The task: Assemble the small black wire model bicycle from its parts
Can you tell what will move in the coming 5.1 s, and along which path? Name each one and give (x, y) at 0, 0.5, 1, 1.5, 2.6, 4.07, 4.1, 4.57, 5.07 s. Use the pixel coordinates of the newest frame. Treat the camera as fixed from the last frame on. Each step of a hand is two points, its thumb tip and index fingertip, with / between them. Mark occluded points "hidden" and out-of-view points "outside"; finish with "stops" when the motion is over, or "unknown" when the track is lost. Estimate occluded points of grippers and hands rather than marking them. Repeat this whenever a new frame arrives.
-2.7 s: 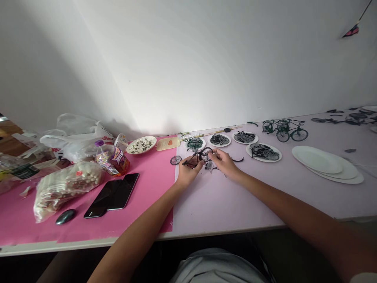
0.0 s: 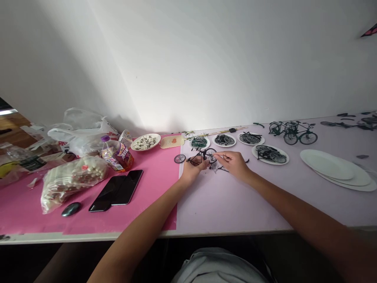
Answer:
partly assembled black wire model bicycle: (202, 156) (202, 157) (202, 157) (205, 160) (208, 159) (208, 158) stops
left hand: (211, 161)/(206, 163) (212, 160)/(206, 165) (212, 161)/(207, 164) (210, 162)/(209, 163) (211, 164)/(210, 163) (212, 163)/(211, 161) (211, 162)/(211, 160) (170, 151)/(164, 156) (139, 179)/(141, 171)
right hand: (215, 157)/(213, 156) (215, 159)/(213, 159) (216, 157)/(214, 158) (216, 155)/(217, 161) (218, 153)/(217, 152) (214, 155)/(226, 162) (215, 154)/(227, 161) (217, 152)/(222, 159) (217, 152)/(221, 160)

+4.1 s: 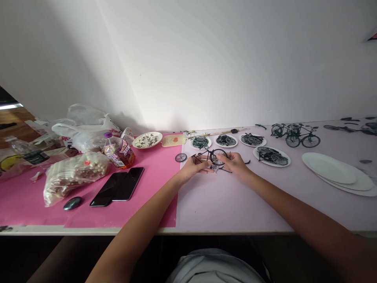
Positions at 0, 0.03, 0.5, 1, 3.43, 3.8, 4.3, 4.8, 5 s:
left hand: (213, 162)/(212, 161) (213, 162)/(212, 160) (171, 149)/(166, 154) (140, 176)/(143, 168) (126, 151)/(137, 158) (133, 151)/(141, 159) (201, 165)/(202, 158) (213, 165)/(213, 166) (212, 166)/(210, 167)
right hand: (216, 155)/(228, 162) (216, 154)/(228, 162) (219, 151)/(223, 159) (219, 152)/(222, 160) (219, 150)/(231, 159) (219, 150)/(231, 159) (222, 149)/(225, 160) (215, 157)/(218, 165) (212, 162)/(212, 166)

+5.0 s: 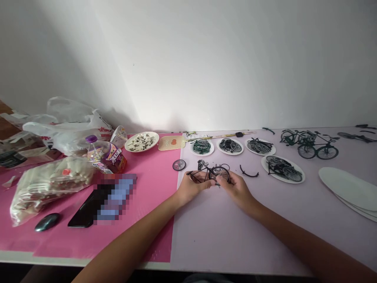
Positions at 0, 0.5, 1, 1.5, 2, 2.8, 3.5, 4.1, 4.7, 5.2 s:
left hand: (218, 184)/(214, 182) (214, 178)/(209, 182) (212, 178)/(210, 181) (212, 177)/(210, 179) (212, 178)/(211, 179) (213, 178)/(207, 182) (210, 178)/(210, 174) (210, 179)/(211, 177) (208, 179)/(210, 175) (206, 180)/(211, 173)
right hand: (217, 177)/(216, 179) (217, 175)/(224, 177) (219, 174)/(220, 184) (219, 174)/(217, 181) (217, 175)/(220, 181) (217, 174)/(218, 181) (217, 174)/(219, 182) (217, 175)/(215, 175) stops

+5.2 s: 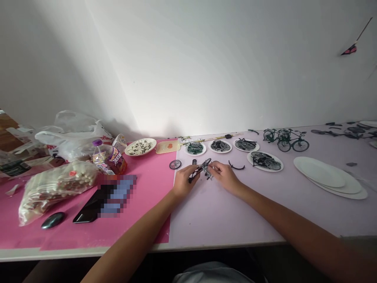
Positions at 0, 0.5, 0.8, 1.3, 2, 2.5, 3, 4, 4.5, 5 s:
right hand: (207, 168)/(208, 171) (207, 168)/(207, 169) (208, 168)/(206, 170) (207, 167)/(208, 174) (207, 168)/(206, 172) (207, 167)/(208, 171) (207, 169)/(205, 172) (209, 165)/(208, 170) (210, 166)/(210, 169) (215, 160)/(221, 172)

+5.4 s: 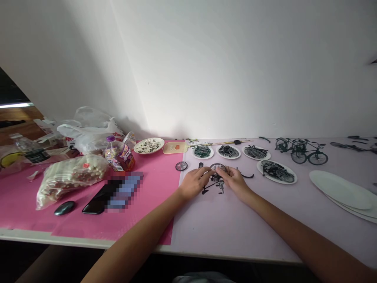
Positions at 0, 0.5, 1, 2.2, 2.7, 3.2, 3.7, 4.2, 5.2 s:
partly assembled black wire model bicycle: (213, 177) (212, 174) (211, 174) (212, 183) (213, 184) stops
left hand: (206, 177)/(216, 171) (202, 171)/(204, 161) (199, 163)/(208, 168) (216, 174)/(211, 176) (215, 174)/(210, 175) (215, 174)/(209, 175) (213, 174)/(211, 178) stops
right hand: (216, 169)/(226, 177) (217, 168)/(220, 172) (217, 168)/(218, 170) (213, 177)/(216, 178) stops

